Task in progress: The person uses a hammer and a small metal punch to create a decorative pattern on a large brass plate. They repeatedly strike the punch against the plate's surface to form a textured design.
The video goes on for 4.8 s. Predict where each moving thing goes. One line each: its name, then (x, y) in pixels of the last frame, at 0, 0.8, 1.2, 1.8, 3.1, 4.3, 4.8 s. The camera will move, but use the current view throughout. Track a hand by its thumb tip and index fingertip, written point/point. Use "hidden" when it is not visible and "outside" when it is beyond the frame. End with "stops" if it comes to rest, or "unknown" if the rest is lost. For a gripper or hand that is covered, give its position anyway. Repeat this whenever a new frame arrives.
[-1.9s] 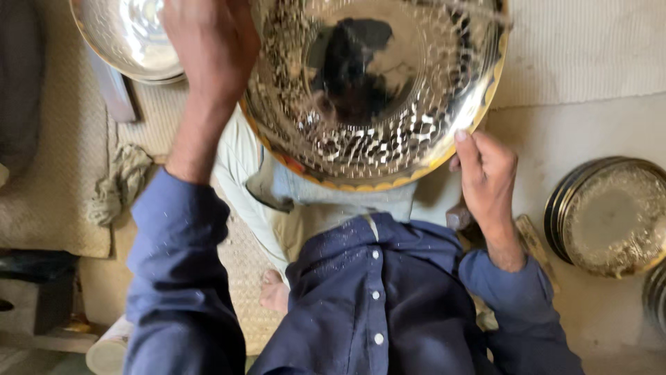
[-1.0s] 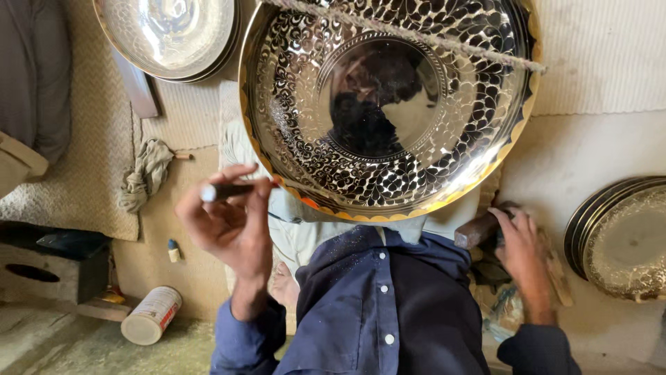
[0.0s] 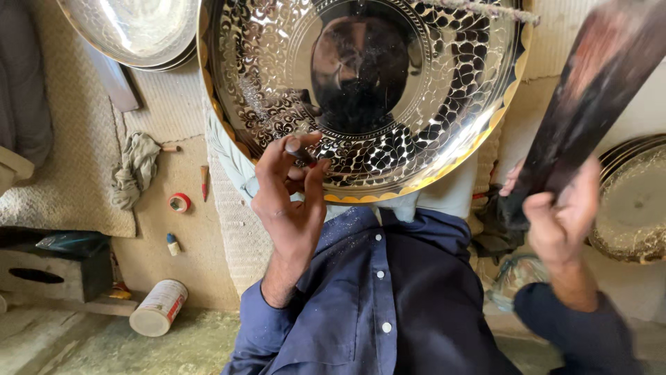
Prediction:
small metal punch with red band: (303, 153) (315, 160) (316, 158) (312, 150) (311, 151) (325, 143) (321, 141)
dark wooden bar hammer: (574, 112) (401, 127) (391, 118) (389, 104) (390, 101) (431, 95) (516, 61)
left hand: (319, 163)/(288, 136) (325, 162)/(292, 139) (326, 161)/(294, 135) (325, 160)/(294, 131) (319, 164)/(296, 130) (332, 157)/(317, 126) (333, 156)/(313, 125)
right hand: (531, 192)/(558, 148) (498, 156)/(435, 114) (496, 126)/(413, 94) (499, 119)/(419, 80) (495, 117)/(417, 77) (477, 172)/(476, 78) (509, 136)/(514, 50)

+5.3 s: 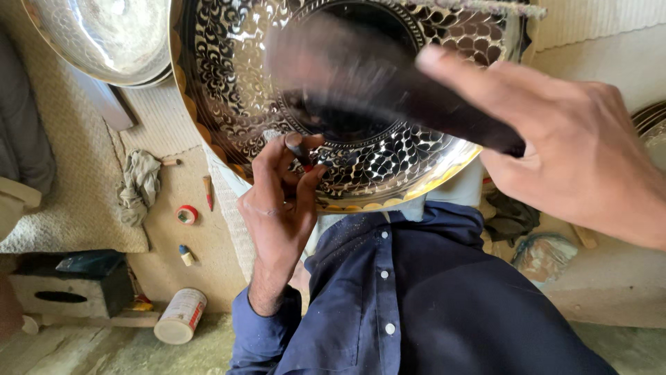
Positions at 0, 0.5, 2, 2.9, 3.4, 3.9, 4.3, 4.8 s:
small metal punch with red band: (301, 153) (305, 159) (297, 157) (332, 151) (332, 150) (333, 147) (332, 149) (334, 154)
dark wooden bar hammer: (395, 92) (399, 120) (396, 84) (461, 130) (430, 137) (456, 112) (451, 109) (434, 130)
left hand: (315, 167)/(286, 137) (314, 168)/(286, 136) (311, 170)/(283, 140) (333, 172)/(327, 136) (332, 172)/(326, 129) (330, 172)/(327, 129) (329, 172)/(328, 133) (328, 172)/(333, 141)
right hand: (496, 136)/(424, 85) (501, 127)/(421, 86) (496, 135)/(428, 75) (509, 180)/(552, 129) (499, 180)/(483, 119) (502, 183)/(484, 123) (504, 175)/(481, 112) (514, 169)/(487, 113)

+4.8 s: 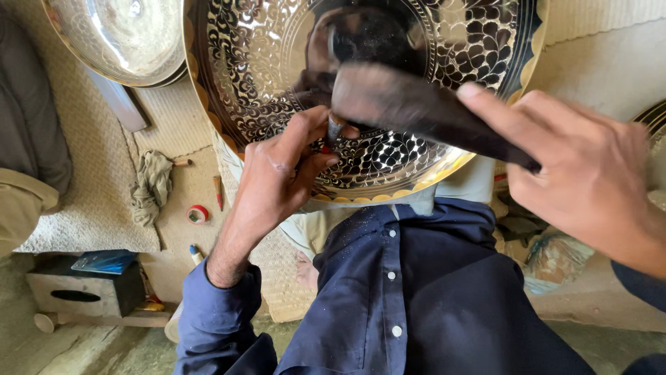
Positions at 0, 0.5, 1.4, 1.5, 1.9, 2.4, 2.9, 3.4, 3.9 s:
small metal punch with red band: (332, 133) (329, 132) (339, 129) (341, 130) (342, 127) (340, 131) (344, 128) (342, 133) (337, 128)
dark wooden bar hammer: (432, 112) (434, 114) (529, 100) (586, 112) (492, 98) (442, 129) (467, 105) (450, 128) (474, 115)
left hand: (327, 153)/(331, 118) (330, 154)/(323, 111) (336, 146)/(335, 104) (336, 147)/(337, 106) (337, 147)/(339, 103) (336, 148)/(337, 104) (338, 150)/(340, 107) stops
right hand: (514, 150)/(482, 90) (511, 146)/(479, 77) (526, 181)/(592, 135) (535, 175)/(577, 147) (512, 181)/(522, 114) (517, 186)/(498, 125) (507, 186)/(502, 116) (516, 183)/(506, 109) (518, 184)/(532, 102)

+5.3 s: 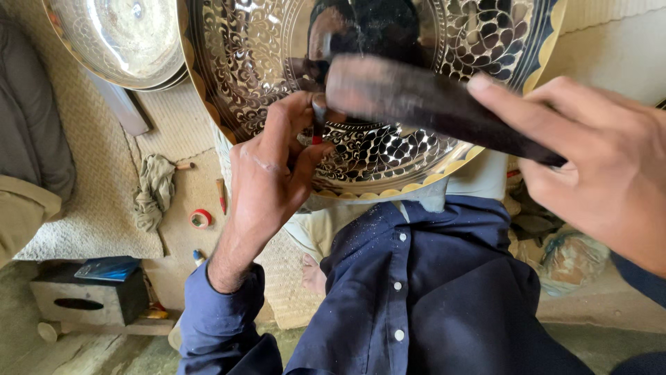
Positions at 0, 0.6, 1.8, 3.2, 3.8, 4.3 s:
small metal punch with red band: (318, 120) (321, 119) (321, 125) (275, 103) (320, 102) (254, 102)
dark wooden bar hammer: (437, 104) (438, 99) (442, 80) (599, 149) (625, 116) (630, 133)
left hand: (322, 145)/(304, 97) (323, 148)/(304, 98) (321, 150)/(311, 101) (301, 126)/(265, 76) (336, 129)/(311, 75) (287, 115)/(236, 78)
right hand: (524, 150)/(505, 93) (527, 144)/(480, 66) (534, 138)/(484, 63) (494, 161)/(550, 124) (508, 173)/(566, 131) (526, 174)/(549, 169)

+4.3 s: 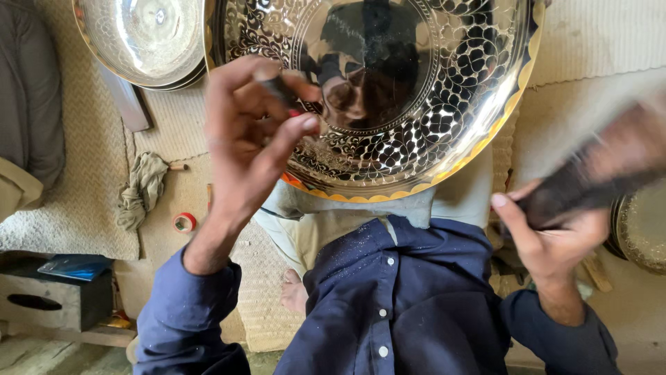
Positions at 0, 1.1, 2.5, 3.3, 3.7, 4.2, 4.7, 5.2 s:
small metal punch with red band: (282, 94) (153, 192) (338, 122) (342, 119) (343, 119) stops
dark wooden bar hammer: (593, 167) hidden (503, 220) (517, 94) (423, 115) (463, 93) (448, 92) (447, 107)
left hand: (307, 112)/(272, 70) (177, 183)/(121, 187) (334, 141)/(334, 99) (332, 135)/(349, 99) (337, 134)/(352, 98) (338, 133)/(354, 93) (337, 135)/(356, 98) (337, 137)/(354, 103)
right hand: (507, 198)/(527, 195) (343, 284)/(303, 184) (511, 225)/(509, 199) (500, 182)/(579, 124) (491, 163)/(503, 111) (494, 158)/(511, 90) (511, 155)/(493, 91) (511, 160)/(494, 93)

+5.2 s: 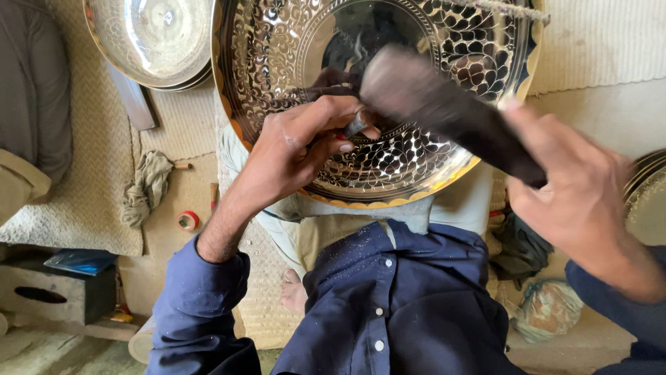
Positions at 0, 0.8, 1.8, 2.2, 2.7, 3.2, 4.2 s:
small metal punch with red band: (354, 126) (352, 120) (362, 129) stops
dark wooden bar hammer: (453, 115) (460, 96) (612, 153) (468, 115) (469, 106) (457, 122) (453, 113)
left hand: (343, 143)/(361, 110) (341, 136)/(355, 103) (359, 149)/(370, 111) (357, 148)/(373, 107) (358, 149)/(373, 107) (359, 154)/(384, 110) (357, 149)/(375, 112)
right hand: (516, 169)/(500, 103) (525, 158)/(512, 105) (518, 175)/(580, 129) (512, 165)/(519, 103) (514, 167)/(510, 102) (510, 166)/(505, 102) (520, 160)/(520, 111)

